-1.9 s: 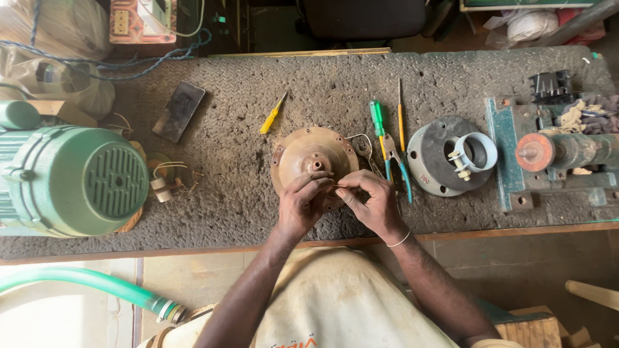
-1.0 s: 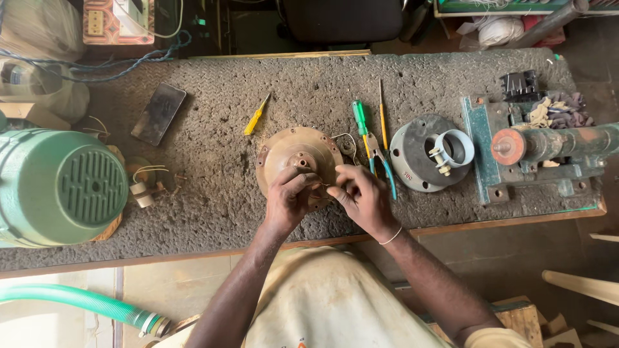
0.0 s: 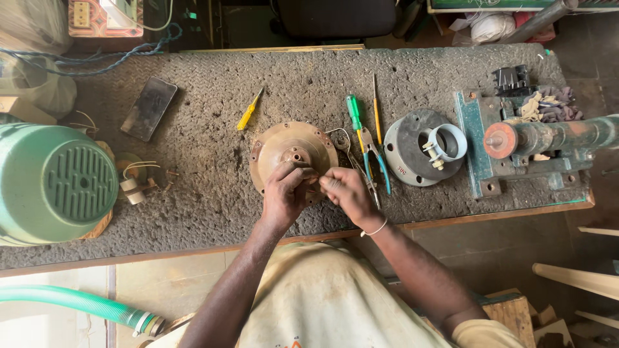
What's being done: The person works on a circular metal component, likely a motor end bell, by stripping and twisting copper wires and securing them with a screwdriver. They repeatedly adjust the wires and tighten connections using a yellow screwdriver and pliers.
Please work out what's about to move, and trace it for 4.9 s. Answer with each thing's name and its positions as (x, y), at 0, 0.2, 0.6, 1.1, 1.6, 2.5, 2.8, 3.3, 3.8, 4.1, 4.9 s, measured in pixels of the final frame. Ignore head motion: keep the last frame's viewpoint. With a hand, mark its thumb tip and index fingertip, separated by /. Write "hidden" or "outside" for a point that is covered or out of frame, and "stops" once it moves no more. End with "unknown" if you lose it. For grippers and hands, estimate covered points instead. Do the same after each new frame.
thin red lead wire with copper end: (318, 179) (319, 177) (320, 178) (308, 178) (313, 167) (307, 172) stops
left hand: (315, 186)/(312, 174) (308, 180)/(312, 171) (310, 181)/(312, 172) (307, 186)/(306, 179) (306, 185)/(304, 172) (314, 199)/(312, 178) (312, 199)/(312, 178) (313, 200)/(312, 179) (313, 200)/(313, 179) (313, 200)/(313, 179) (314, 205)/(318, 186)
right hand: (320, 178)/(322, 188) (325, 179)/(327, 172) (327, 173)/(326, 187) (311, 183)/(310, 178) (321, 157)/(320, 153) (315, 171)/(315, 169) (313, 170)/(314, 168) (308, 167)/(311, 164) (317, 171)/(317, 164) (316, 171)/(315, 167) (315, 171)/(315, 169)

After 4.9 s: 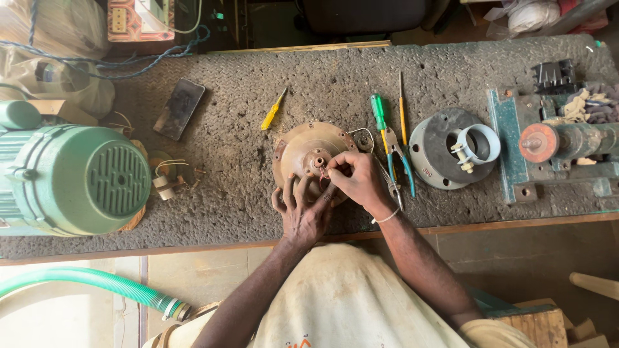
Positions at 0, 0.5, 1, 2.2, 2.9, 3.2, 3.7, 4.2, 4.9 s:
left hand: (329, 204)/(334, 185) (330, 206)/(335, 185) (330, 208)/(333, 186) (316, 168)/(317, 153) (318, 174)/(314, 157) (318, 175)/(315, 158) (317, 175)/(314, 155) (325, 176)/(319, 155) (327, 176)/(317, 155)

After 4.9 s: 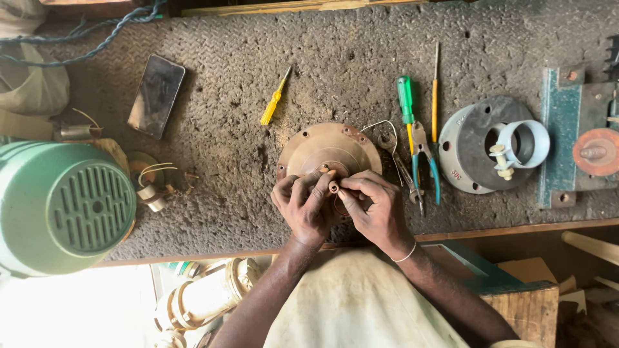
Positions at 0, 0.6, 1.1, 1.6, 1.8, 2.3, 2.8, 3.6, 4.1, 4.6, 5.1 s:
small yellow screwdriver: (275, 100) (275, 100) (275, 100) (275, 100) (275, 100) (275, 100) (275, 100) (275, 100) (275, 107) (388, 206) (362, 197)
thin red lead wire with copper end: hidden hidden hidden hidden hidden (341, 206) (346, 189) (353, 201) stops
right hand: (340, 189)/(343, 184) (342, 192)/(342, 188) (343, 191)/(347, 189) (344, 194)/(346, 192) (343, 189)/(346, 188) (341, 182)/(350, 177) (348, 179)/(348, 175) (375, 138)/(377, 127) (281, 96)/(280, 100) (370, 203)/(386, 194) (344, 196)/(360, 189)

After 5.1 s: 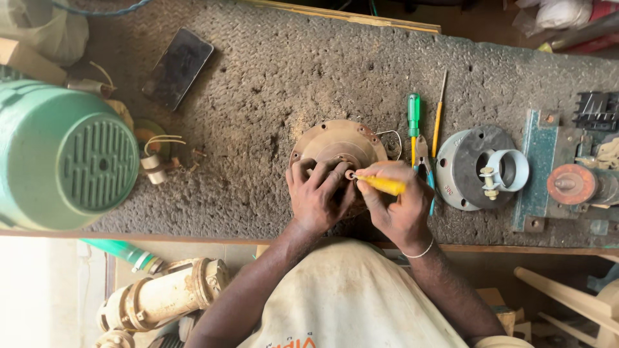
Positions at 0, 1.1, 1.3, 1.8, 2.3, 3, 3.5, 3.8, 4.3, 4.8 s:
small yellow screwdriver: (379, 183) (385, 159) (388, 157) (362, 172) (367, 173) (353, 176) (353, 175) (357, 174) (351, 171) (362, 165)
thin red lead wire with copper end: (361, 192) (361, 192) (361, 192) (348, 190) (337, 189) hidden hidden hidden hidden (348, 184)
left hand: (352, 184)/(347, 162) (347, 184)/(342, 173) (345, 183)/(341, 175) (333, 168)/(336, 174) (325, 174)/(326, 174) (329, 161)/(328, 174) (321, 165)/(316, 180) (331, 174)/(324, 182) (326, 168)/(310, 182) (334, 193)/(330, 199)
right hand: (362, 181)/(380, 174) (368, 158)/(377, 144) (370, 159)/(380, 144) (351, 171)/(352, 162) (345, 174)/(346, 162) (339, 177)/(343, 161) (340, 174)/(337, 161) (341, 172)/(340, 161) (344, 171)/(338, 156) (347, 173)/(341, 166)

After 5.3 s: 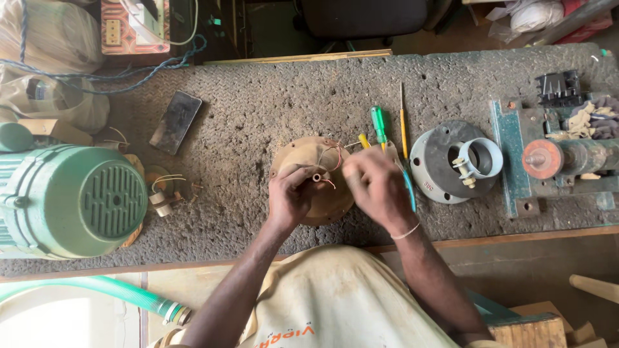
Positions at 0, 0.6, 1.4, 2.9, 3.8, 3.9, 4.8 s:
teal-handled pliers: (403, 174) (403, 174) (403, 174) (388, 192) stops
thin red lead wire with copper end: (329, 183) (325, 187) (323, 184) (324, 192) (324, 187) (327, 192) (333, 202)
left hand: (322, 182)/(322, 169) (317, 186)/(318, 172) (315, 184)/(315, 171) (310, 188)/(316, 178) (303, 188)/(307, 177) (304, 192)/(303, 192) (322, 199)/(322, 183)
right hand: (350, 168)/(351, 168) (325, 185)/(338, 199) (328, 191)/(338, 200) (395, 226)/(384, 213) (325, 194)/(330, 185) (326, 191)/(330, 191) (338, 200)/(338, 204)

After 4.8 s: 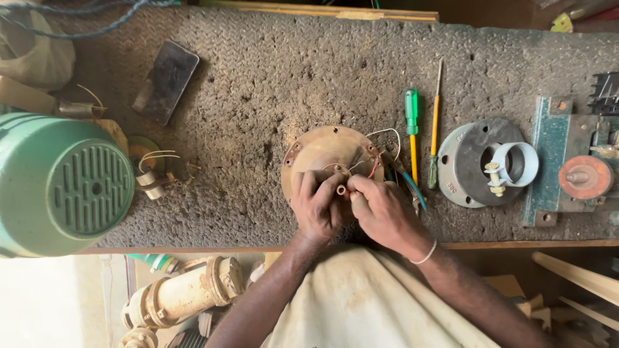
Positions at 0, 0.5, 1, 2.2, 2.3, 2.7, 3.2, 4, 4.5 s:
left hand: (339, 189)/(341, 172) (342, 192)/(345, 175) (345, 195)/(344, 177) (338, 192)/(340, 182) stops
right hand: (355, 191)/(354, 195) (358, 204)/(354, 210) (352, 205)/(352, 213) (355, 202)/(357, 196) (350, 200)/(355, 195) (357, 186)/(362, 183) (347, 197)/(345, 194) (349, 196)/(348, 190) (363, 189)/(364, 182)

